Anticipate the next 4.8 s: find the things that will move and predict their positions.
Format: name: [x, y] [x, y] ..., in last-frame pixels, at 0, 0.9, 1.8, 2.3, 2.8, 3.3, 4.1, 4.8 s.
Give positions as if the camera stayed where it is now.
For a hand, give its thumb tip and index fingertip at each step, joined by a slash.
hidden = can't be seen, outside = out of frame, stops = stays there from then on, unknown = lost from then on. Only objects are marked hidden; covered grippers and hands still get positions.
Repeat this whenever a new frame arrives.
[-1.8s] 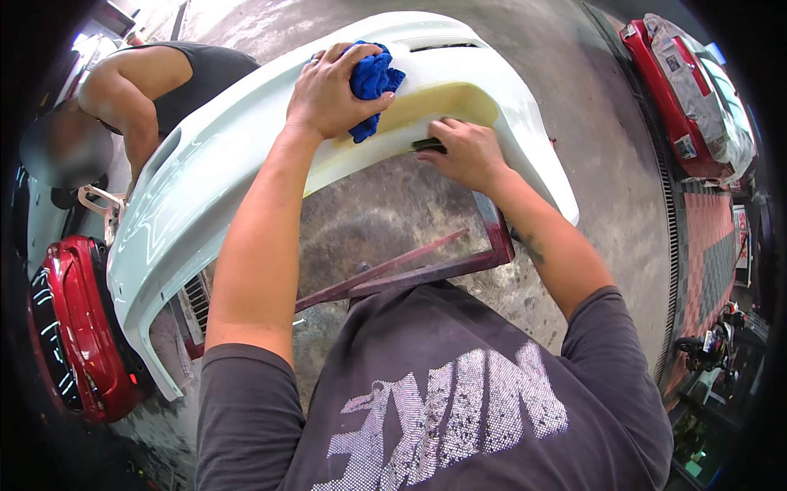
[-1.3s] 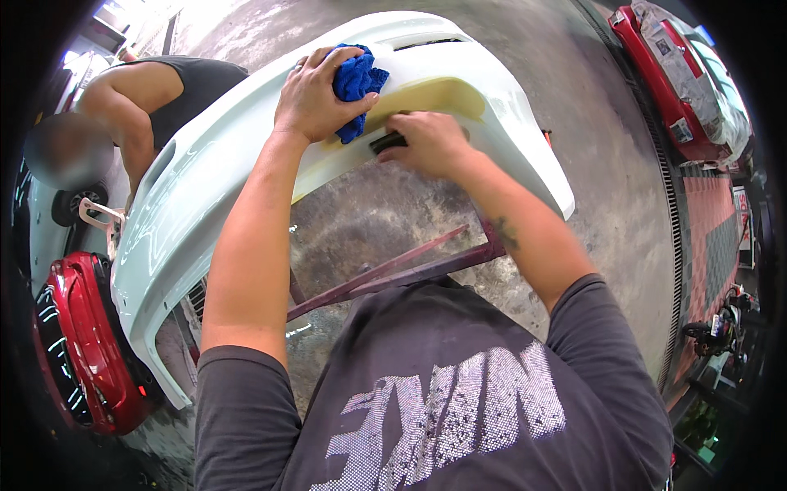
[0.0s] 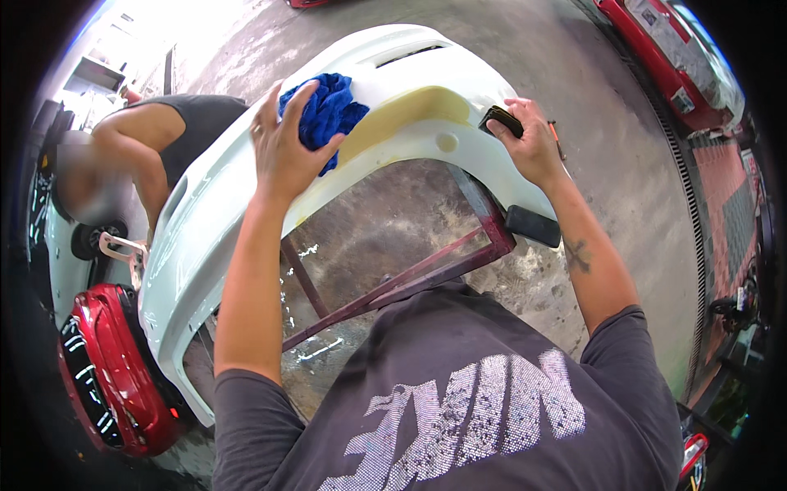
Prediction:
small black sanding block: [502, 123] [499, 136] [503, 136] [342, 189] [337, 194] [295, 223] [295, 220] [302, 217]
left hand: [337, 135]/[318, 90] [462, 188]/[424, 150] [306, 224]/[296, 221] [270, 256]/[254, 252] [266, 261]/[250, 257] stops
right hand: [484, 123]/[496, 110] [488, 137]/[493, 120] [484, 137]/[492, 127] [337, 200]/[341, 181] [329, 206]/[334, 195] [307, 225]/[307, 212] [295, 231]/[304, 212] [300, 227]/[306, 211]

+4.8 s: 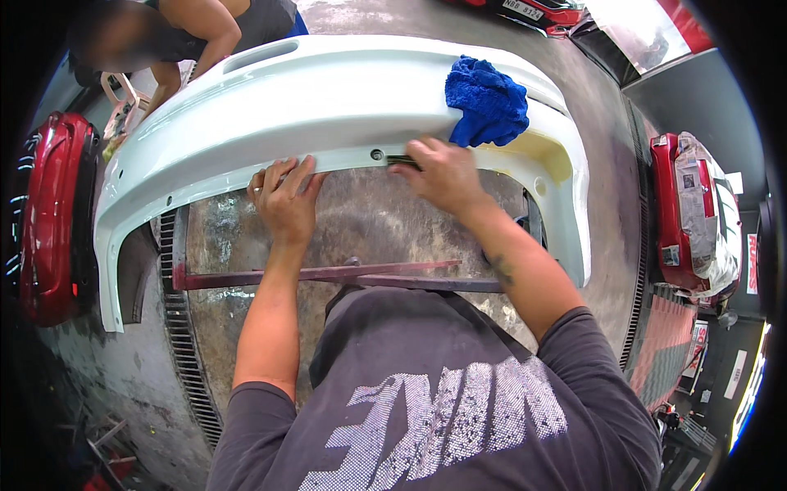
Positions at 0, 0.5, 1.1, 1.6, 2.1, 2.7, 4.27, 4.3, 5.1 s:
small black sanding block: [403, 161] [425, 166] [435, 165] [392, 155] [437, 161] [581, 195] [581, 196] [578, 195] [588, 202]
left hand: [318, 178]/[310, 162] [325, 176]/[316, 161] [323, 178]/[311, 163] [320, 177]/[309, 162] [324, 179]/[310, 163] [490, 217]/[478, 168] [467, 160]/[473, 111] [477, 151]/[486, 104] [500, 112]/[484, 80]
right hand: [395, 169]/[411, 159] [415, 173]/[430, 161] [409, 172]/[429, 161] [387, 169]/[411, 156] [423, 171]/[446, 164] [576, 186]/[575, 198] [582, 190]/[573, 194] [581, 190]/[573, 193] [588, 196]/[585, 197]

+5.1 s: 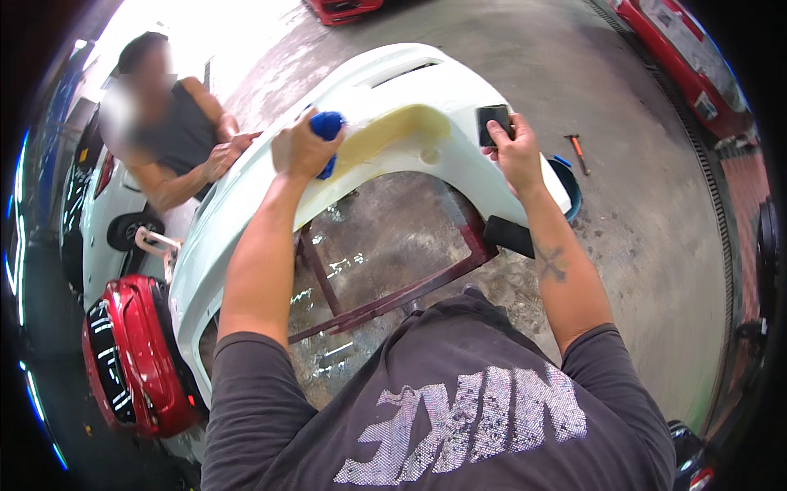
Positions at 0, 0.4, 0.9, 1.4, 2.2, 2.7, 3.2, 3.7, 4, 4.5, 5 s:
blue microfiber cloth: [325, 133] [243, 210] [237, 216] stops
small black sanding block: [494, 125] [495, 125] [499, 123] [510, 121] [350, 239] [313, 174] [314, 194] [305, 196] [341, 170] [368, 148] [366, 149]
left hand: [342, 129]/[316, 117] [268, 210]/[234, 186] [353, 162]/[350, 110] [360, 161]/[342, 108] [344, 248]/[345, 223] [317, 180]/[300, 170] [321, 195]/[300, 182] [314, 197]/[288, 170] [351, 171]/[331, 125] [368, 158]/[357, 111] [370, 159]/[361, 118]
right hand: [486, 121]/[488, 123] [487, 126]/[488, 121] [489, 125]/[492, 117] [499, 123]/[504, 115] [365, 240]/[359, 227] [457, 138]/[481, 94] [455, 150]/[470, 104] [458, 146]/[473, 100] [452, 149]/[474, 103] [450, 153]/[474, 103] [454, 155]/[475, 108]

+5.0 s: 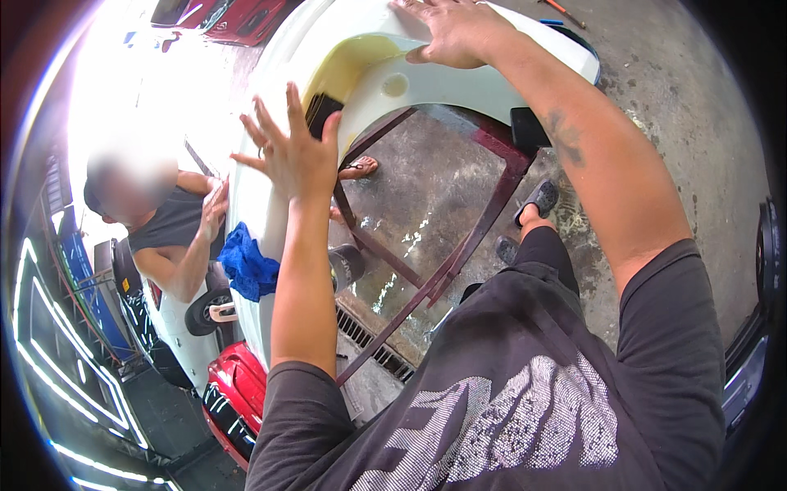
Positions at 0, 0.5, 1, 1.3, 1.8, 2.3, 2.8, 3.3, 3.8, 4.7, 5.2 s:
small black sanding block: [322, 115] [308, 156] [285, 188] [319, 102] [303, 110] [296, 144] [289, 169] [287, 200] [294, 190] [299, 181] [294, 186]
left hand: [336, 123]/[292, 91] [322, 155]/[273, 130] [306, 174]/[270, 158] [328, 116]/[291, 94] [318, 111]/[296, 92] [310, 139]/[289, 123] [307, 156]/[279, 142] [305, 186]/[266, 169] [311, 175]/[268, 153] [316, 164]/[281, 138] [318, 167]/[274, 136]

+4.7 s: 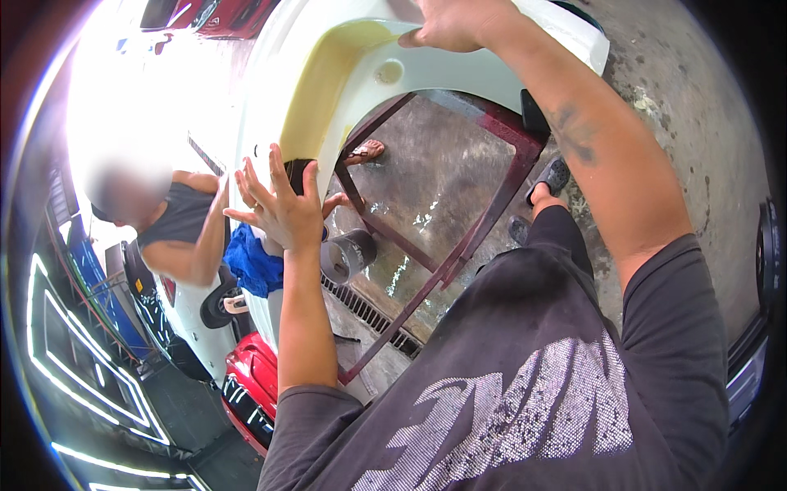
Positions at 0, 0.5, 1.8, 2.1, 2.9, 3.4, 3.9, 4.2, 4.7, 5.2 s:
small black sanding block: [299, 177] [294, 183] [267, 215] [276, 127] [275, 145] [264, 169] [266, 206] [284, 130] [293, 114] [283, 142]
left hand: [316, 157]/[276, 134] [318, 160]/[268, 134] [288, 190]/[258, 196] [298, 127]/[269, 136] [289, 145]/[273, 154] [280, 163]/[270, 166] [285, 189]/[270, 192] [302, 132]/[280, 134] [317, 110]/[282, 125] [305, 131]/[273, 146]
right hand: [407, 39]/outside [410, 38]/outside [413, 34]/outside [411, 39]/outside [409, 41]/outside [416, 34]/outside [425, 40]/outside [431, 35]/outside [419, 33]/outside [415, 39]/outside

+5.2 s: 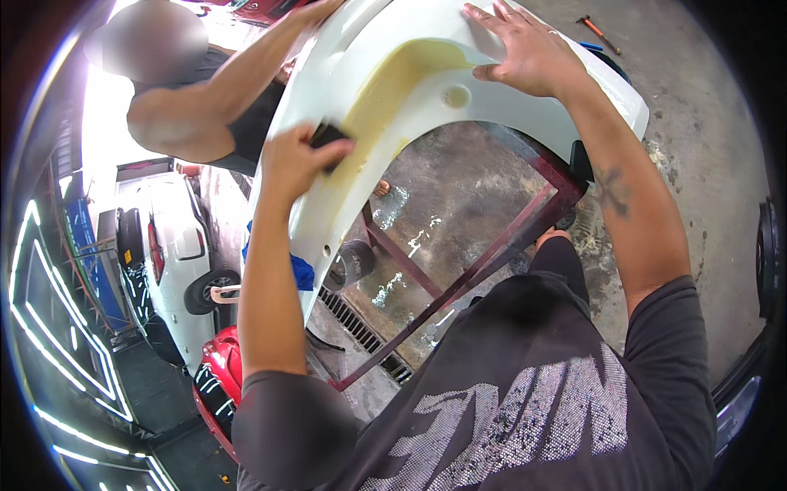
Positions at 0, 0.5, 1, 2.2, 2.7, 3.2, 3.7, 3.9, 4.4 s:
small black sanding block: [328, 146] [314, 170] [308, 172] [355, 105] [317, 191] [316, 206] [353, 149] [373, 112] [392, 167]
left hand: [355, 141]/[316, 148] [339, 159]/[318, 156] [335, 164]/[311, 162] [376, 123]/[327, 130] [345, 180]/[307, 186] [340, 196]/[305, 197] [371, 148]/[331, 132] [387, 122]/[350, 97] [387, 168]/[370, 172]
right hand: [479, 75]/[469, 7] [480, 73]/[471, 7] [480, 72]/[463, 11] [482, 76]/[470, 12] [484, 73]/[472, 11] [484, 72]/[473, 13] [486, 78]/[470, 14] [488, 80]/[473, 17] [421, 139]/[379, 109]

